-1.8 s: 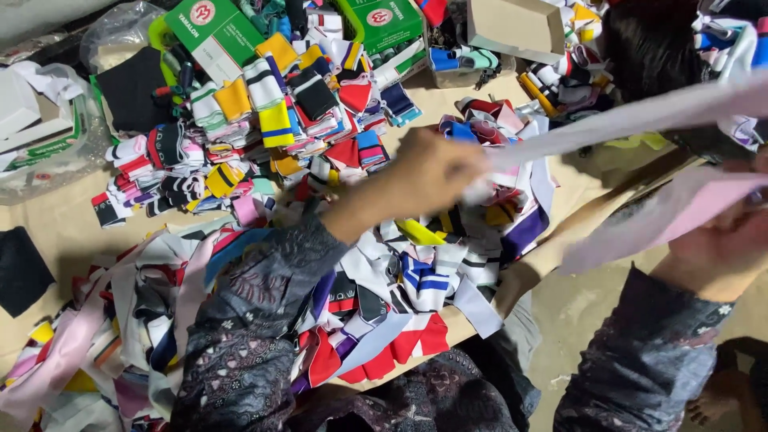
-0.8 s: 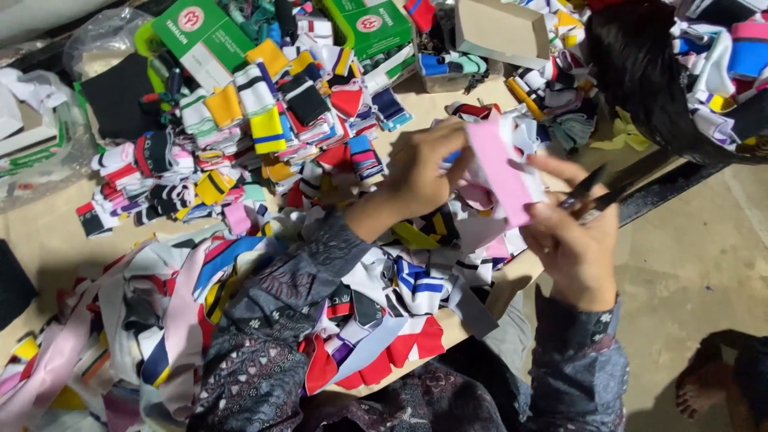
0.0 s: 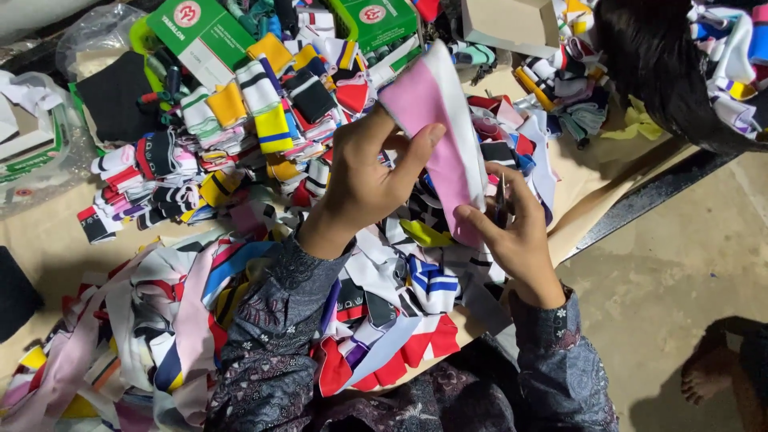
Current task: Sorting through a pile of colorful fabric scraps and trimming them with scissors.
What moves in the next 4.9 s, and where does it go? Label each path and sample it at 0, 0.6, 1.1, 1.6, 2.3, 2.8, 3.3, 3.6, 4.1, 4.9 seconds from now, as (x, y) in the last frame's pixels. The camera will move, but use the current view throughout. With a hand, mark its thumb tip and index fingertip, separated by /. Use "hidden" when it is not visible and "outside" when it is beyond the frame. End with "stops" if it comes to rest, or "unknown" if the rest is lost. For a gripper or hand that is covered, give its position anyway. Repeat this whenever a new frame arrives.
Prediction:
pink and white fabric strip: (444, 144) (369, 111) (331, 118) (475, 194) (486, 195) (489, 178) (511, 172) (492, 170) (475, 178) (478, 179)
black thread snip scissors: (504, 204) (504, 200) (500, 203) (538, 189) (536, 210) (574, 203) (610, 186) (578, 160) (532, 155) (538, 171)
left hand: (439, 132)/(434, 114) (334, 92)/(292, 47) (266, 63)/(199, 21) (450, 181)/(462, 161) (479, 199)/(487, 181) (448, 147)/(448, 162) (458, 167)/(464, 162) (472, 158)/(481, 156) (475, 168)/(487, 168) (488, 172)/(495, 161)
right hand: (458, 207)/(481, 169) (468, 202)/(466, 199) (476, 219)/(489, 224) (504, 202)/(505, 204) (500, 217)/(514, 231) (535, 205)/(547, 216) (561, 177)/(570, 180) (533, 151)/(537, 151) (479, 162)/(488, 153) (494, 168)/(494, 168)

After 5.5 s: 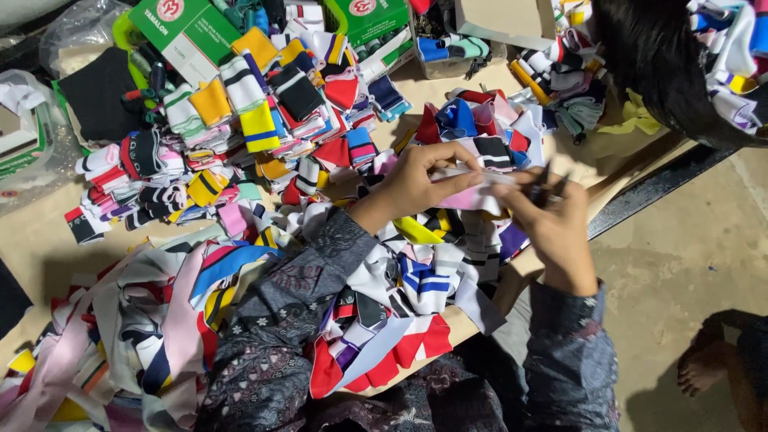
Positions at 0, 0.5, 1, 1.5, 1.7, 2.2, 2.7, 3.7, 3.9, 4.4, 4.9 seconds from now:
pink and white fabric strip: (478, 192) (513, 184) (423, 221) (425, 193) (440, 183) (469, 185) (467, 188) (407, 161) (434, 174) (343, 208) (327, 219)
black thread snip scissors: (546, 188) (724, 185) (628, 162) (626, 151) (650, 142) (656, 144) (661, 143) (634, 111) (647, 124) (407, 172) (357, 189)
left hand: (478, 178)/(479, 175) (409, 195)/(395, 197) (255, 276)/(264, 267) (285, 237)/(279, 230) (303, 214)/(301, 204) (341, 212)/(344, 206) (336, 224)/(335, 202) (236, 190)/(235, 193) (278, 196)/(277, 194) (316, 205)/(315, 197) (322, 214)/(318, 205)
right hand: (487, 184)/(501, 174) (665, 166)/(669, 174) (589, 158)/(589, 165) (574, 147)/(578, 151) (599, 142)/(610, 152) (612, 146)/(626, 159) (609, 146)/(615, 155) (581, 115)/(585, 126) (596, 125)/(594, 134) (366, 181)/(367, 176) (330, 201)/(323, 200)

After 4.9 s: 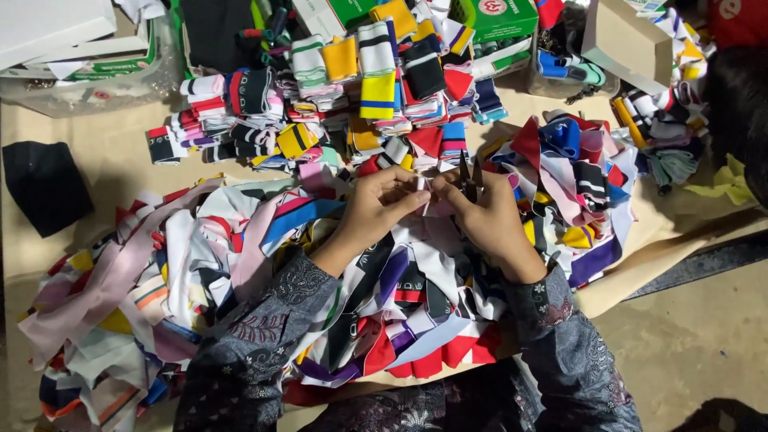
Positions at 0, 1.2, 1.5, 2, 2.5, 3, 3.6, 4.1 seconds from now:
pink and white fabric strip: (430, 202) (557, 230) (519, 200) (533, 204) (544, 211) (546, 212) (484, 201) (502, 206)
black thread snip scissors: (470, 180) (592, 237) (559, 242) (610, 241) (644, 246) (671, 214) (525, 180) (550, 202)
left hand: (428, 196)/(422, 187) (594, 195)/(601, 184) (516, 154)/(522, 143) (478, 183)/(486, 174) (473, 178)/(474, 171) (478, 194)/(478, 190) (476, 196)/(477, 187) (488, 203)/(492, 194)
right hand: (439, 185)/(432, 182) (554, 254)/(552, 242) (534, 246)/(532, 237) (595, 241)/(596, 225) (603, 239)/(610, 235) (614, 202)/(623, 192) (495, 181)/(494, 172) (523, 198)/(517, 177)

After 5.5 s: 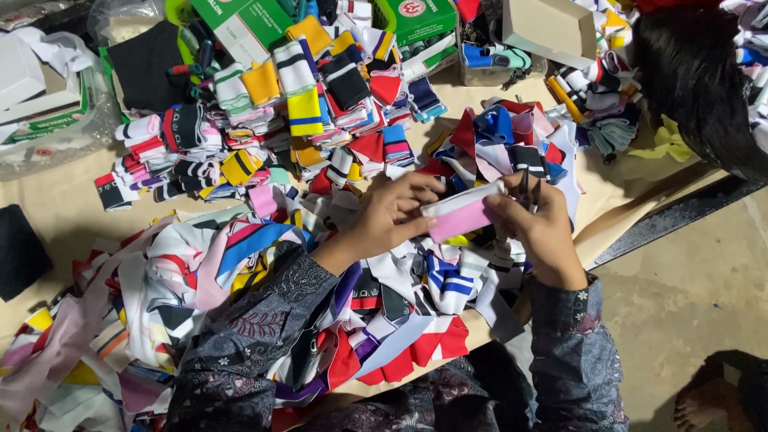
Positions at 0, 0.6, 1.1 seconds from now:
pink and white fabric strip: (463, 212) (436, 214) (443, 213)
black thread snip scissors: (529, 193) (465, 228) (486, 217)
left hand: (435, 222)/(441, 190) (435, 204)/(441, 217) (429, 214)/(439, 202)
right hand: (485, 200)/(489, 195) (453, 231)/(451, 219) (465, 215)/(452, 192)

